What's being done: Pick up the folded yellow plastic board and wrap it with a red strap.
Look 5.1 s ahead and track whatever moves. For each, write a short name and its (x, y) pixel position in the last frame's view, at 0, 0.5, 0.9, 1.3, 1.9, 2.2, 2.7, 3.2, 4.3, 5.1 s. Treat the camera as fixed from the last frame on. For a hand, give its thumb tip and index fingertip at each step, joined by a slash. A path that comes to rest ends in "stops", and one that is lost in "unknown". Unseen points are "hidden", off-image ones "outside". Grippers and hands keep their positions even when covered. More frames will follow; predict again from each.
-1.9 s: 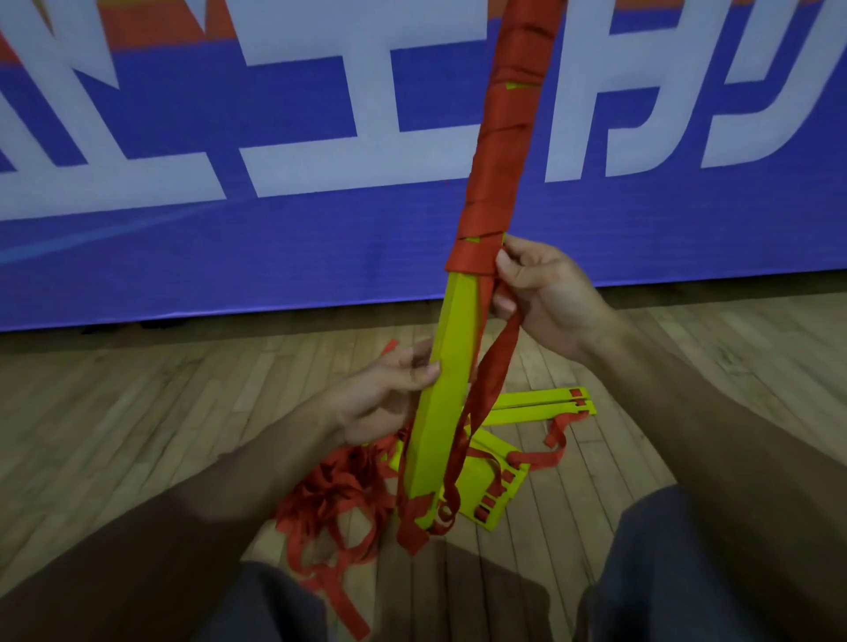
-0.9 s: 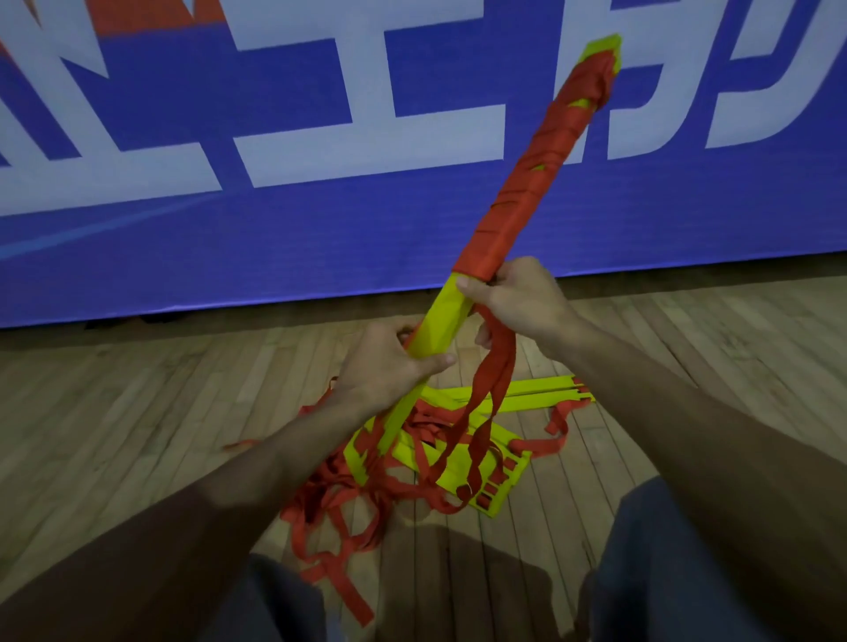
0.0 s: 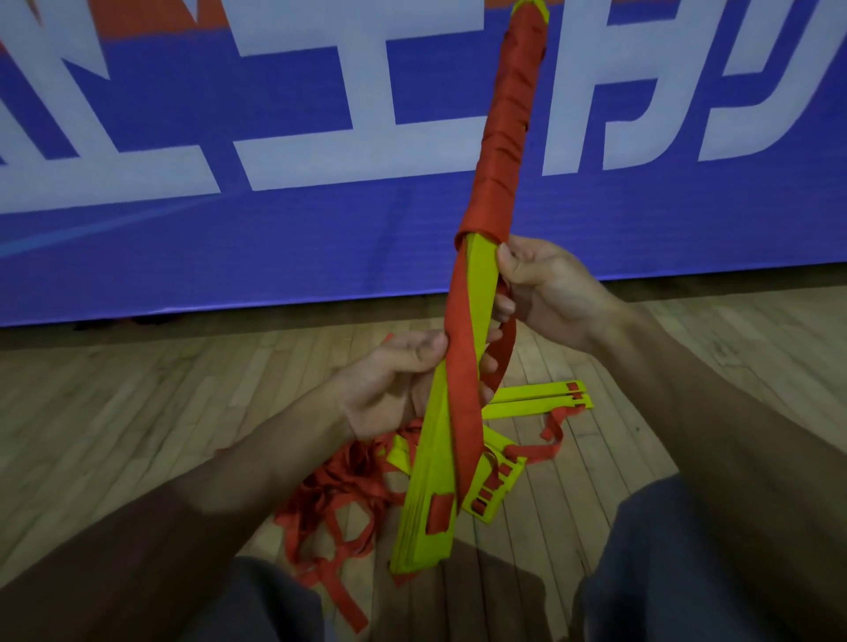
folded yellow plastic board bundle: (478, 254) (462, 282) (472, 263) (479, 247) (455, 282) (460, 279) (474, 275) (485, 266) (462, 264) (460, 252)
long red strap: (503, 344) (502, 359) (501, 358) (500, 334) (503, 374) (513, 370) (503, 372) (507, 355) (493, 383) (496, 359)
left hand: (462, 341)/(499, 344) (452, 355)/(459, 343) (460, 357)/(466, 343) (441, 343)/(460, 344) (449, 389)/(455, 369) (461, 373)/(462, 352) (468, 362)/(424, 322) (432, 325)/(461, 333) (470, 367)/(438, 322) (450, 373)/(477, 350)
right hand: (483, 252)/(470, 268) (464, 266)/(459, 310) (465, 268)/(473, 305) (489, 234)/(469, 274) (466, 269)/(459, 313) (474, 277)/(477, 324) (455, 283)/(472, 316) (484, 261)/(482, 272) (437, 285)/(466, 313) (460, 271)/(447, 283)

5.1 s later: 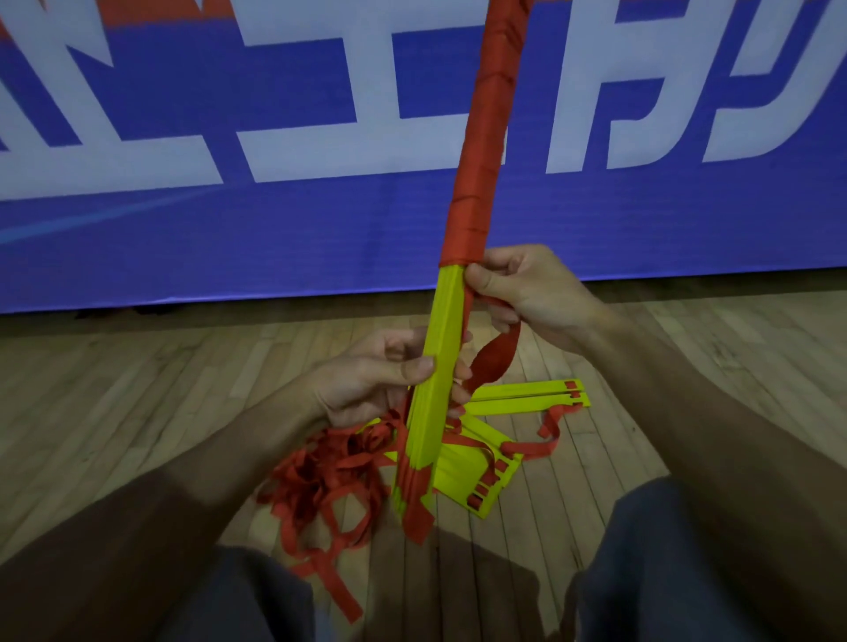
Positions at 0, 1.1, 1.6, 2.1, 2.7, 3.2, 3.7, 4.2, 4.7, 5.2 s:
folded yellow plastic board bundle: (462, 248) (462, 258) (403, 262) (397, 310) (386, 315) (415, 311) (421, 331) (407, 315) (386, 304) (397, 254)
long red strap: (495, 355) (511, 348) (479, 380) (472, 392) (474, 422) (430, 456) (481, 421) (494, 403) (435, 476) (432, 460)
left hand: (448, 367)/(476, 346) (410, 288)/(433, 302) (381, 238)/(414, 238) (382, 258)/(403, 248) (395, 248)/(366, 253) (362, 239)/(382, 231) (397, 264)/(433, 269) (374, 245)/(398, 261) (386, 253)/(353, 258) (361, 215)/(427, 213)
right hand: (461, 267)/(448, 278) (469, 286)/(465, 296) (424, 324)/(409, 330) (422, 356)/(434, 379) (381, 396)/(421, 383) (413, 350)/(415, 351) (415, 361)/(428, 382) (424, 330)/(470, 377) (410, 375)/(426, 375) (439, 341)/(419, 341)

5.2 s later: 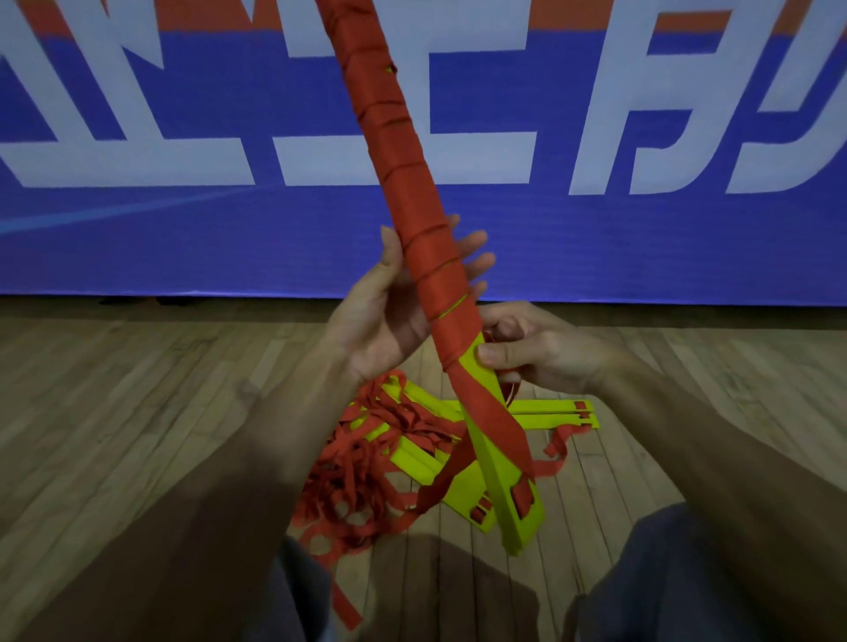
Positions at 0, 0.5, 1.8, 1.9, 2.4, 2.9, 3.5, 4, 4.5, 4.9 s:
folded yellow plastic board bundle: (434, 265) (421, 275) (446, 288) (438, 288) (403, 284) (405, 279) (433, 280) (425, 284) (400, 316) (433, 277)
long red strap: (457, 463) (503, 428) (461, 479) (459, 486) (487, 412) (488, 414) (457, 473) (505, 413) (486, 434) (471, 498)
left hand: (404, 226)/(463, 228) (412, 251)/(436, 244) (427, 234)/(459, 226) (423, 244)/(449, 234) (411, 252)/(398, 246) (400, 244)/(400, 245) (427, 244)/(468, 230) (413, 243)/(432, 248) (405, 260)/(392, 266) (404, 242)/(413, 224)
right hand: (470, 350)/(450, 348) (449, 359)/(469, 389) (476, 340)/(444, 352) (460, 345)/(438, 366) (436, 358)/(460, 392) (431, 379)/(441, 375) (466, 378)/(441, 380) (455, 349)/(472, 382) (413, 392)/(438, 391) (464, 363)/(459, 363)

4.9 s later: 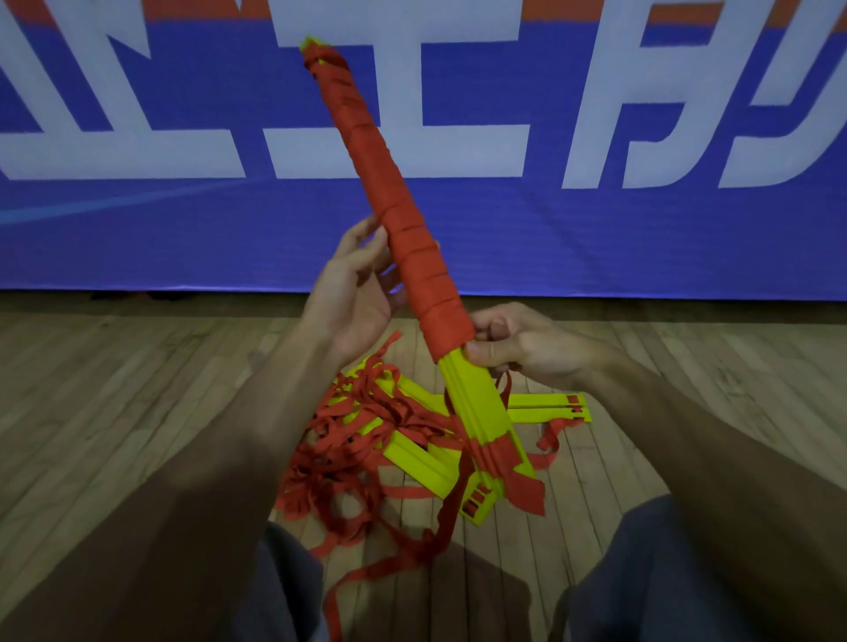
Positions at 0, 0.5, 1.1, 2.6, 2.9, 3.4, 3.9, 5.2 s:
folded yellow plastic board bundle: (420, 269) (417, 270) (383, 243) (391, 231) (395, 233) (408, 251) (398, 247) (402, 229)
long red strap: (457, 490) (498, 420) (486, 405) (476, 437) (491, 413) (454, 506) (482, 403) (485, 411)
left hand: (391, 233)/(400, 215) (400, 245)/(430, 240) (393, 233)/(393, 225) (422, 239)/(407, 241) (387, 223)/(390, 236) (401, 231)/(438, 225) (401, 225)/(416, 239) (380, 223)/(422, 227)
right hand: (450, 354)/(446, 355) (448, 377)/(468, 387) (419, 355)/(449, 370) (408, 405)/(432, 382) (439, 385)/(438, 362) (470, 397)/(449, 380) (459, 351)/(415, 370) (443, 384)/(426, 354)

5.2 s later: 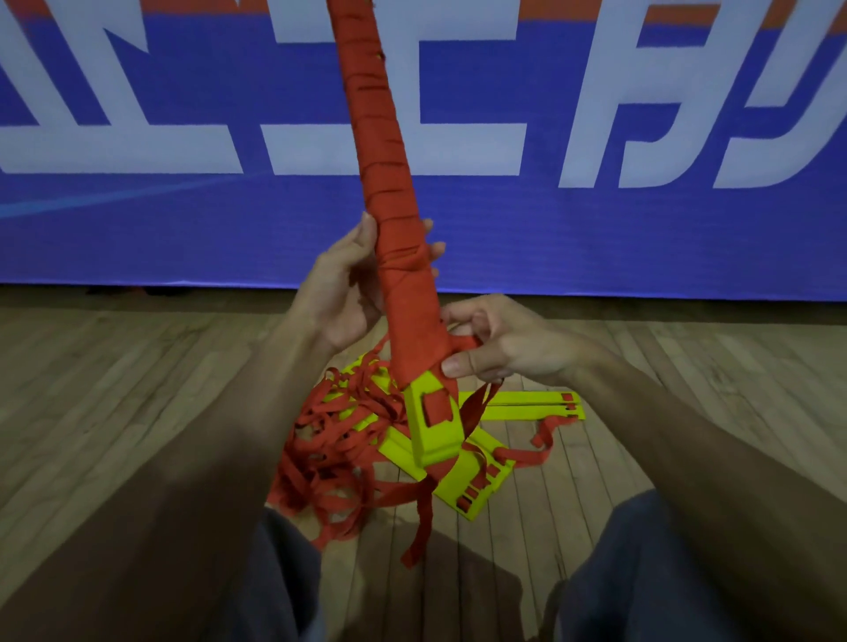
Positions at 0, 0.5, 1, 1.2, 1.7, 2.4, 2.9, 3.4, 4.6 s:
folded yellow plastic board bundle: (396, 225) (377, 217) (369, 217) (354, 207) (409, 228) (377, 205) (402, 200) (400, 226) (462, 282)
long red strap: (476, 405) (471, 412) (459, 431) (452, 424) (507, 385) (465, 420) (467, 431) (492, 429) (506, 412)
left hand: (374, 219)/(416, 223) (397, 233)/(384, 218) (404, 240)/(386, 231) (410, 228)/(362, 217) (399, 220)/(427, 227) (411, 230)/(374, 190) (405, 229)/(366, 186) (416, 254)/(421, 242) (449, 315)/(443, 291)
right hand: (435, 378)/(419, 349) (450, 352)/(454, 361) (410, 344)/(444, 335) (417, 342)/(442, 340) (452, 345)/(456, 359) (422, 362)/(459, 360) (439, 358)/(446, 356) (447, 358)/(456, 370) (504, 230)/(470, 314)

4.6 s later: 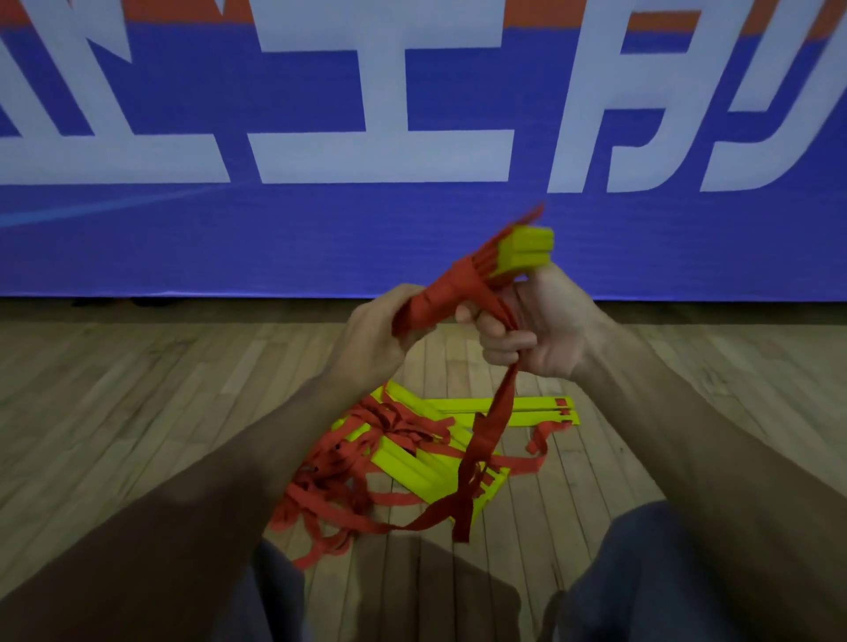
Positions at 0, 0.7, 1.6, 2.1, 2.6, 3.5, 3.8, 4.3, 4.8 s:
folded yellow plastic board bundle: (447, 291) (400, 387) (446, 384) (479, 351) (478, 362) (466, 379) (477, 357) (468, 368) (485, 364)
long red strap: (492, 424) (507, 364) (492, 362) (525, 358) (542, 372) (525, 373) (537, 375) (545, 374) (522, 378)
left hand: (436, 324)/(430, 299) (428, 314)/(424, 311) (456, 345)/(501, 344) (465, 336)/(478, 345) (475, 343)/(488, 345) (464, 329)/(479, 348) (516, 377)/(482, 322) (500, 344)/(500, 317) (494, 349)/(515, 351)
right hand: (488, 238)/(454, 324) (501, 261)/(496, 272) (471, 225)/(467, 255) (481, 225)/(504, 243) (524, 201)/(531, 246) (504, 222)/(539, 250) (523, 221)/(552, 255) (540, 196)/(556, 226) (517, 208)/(515, 262)

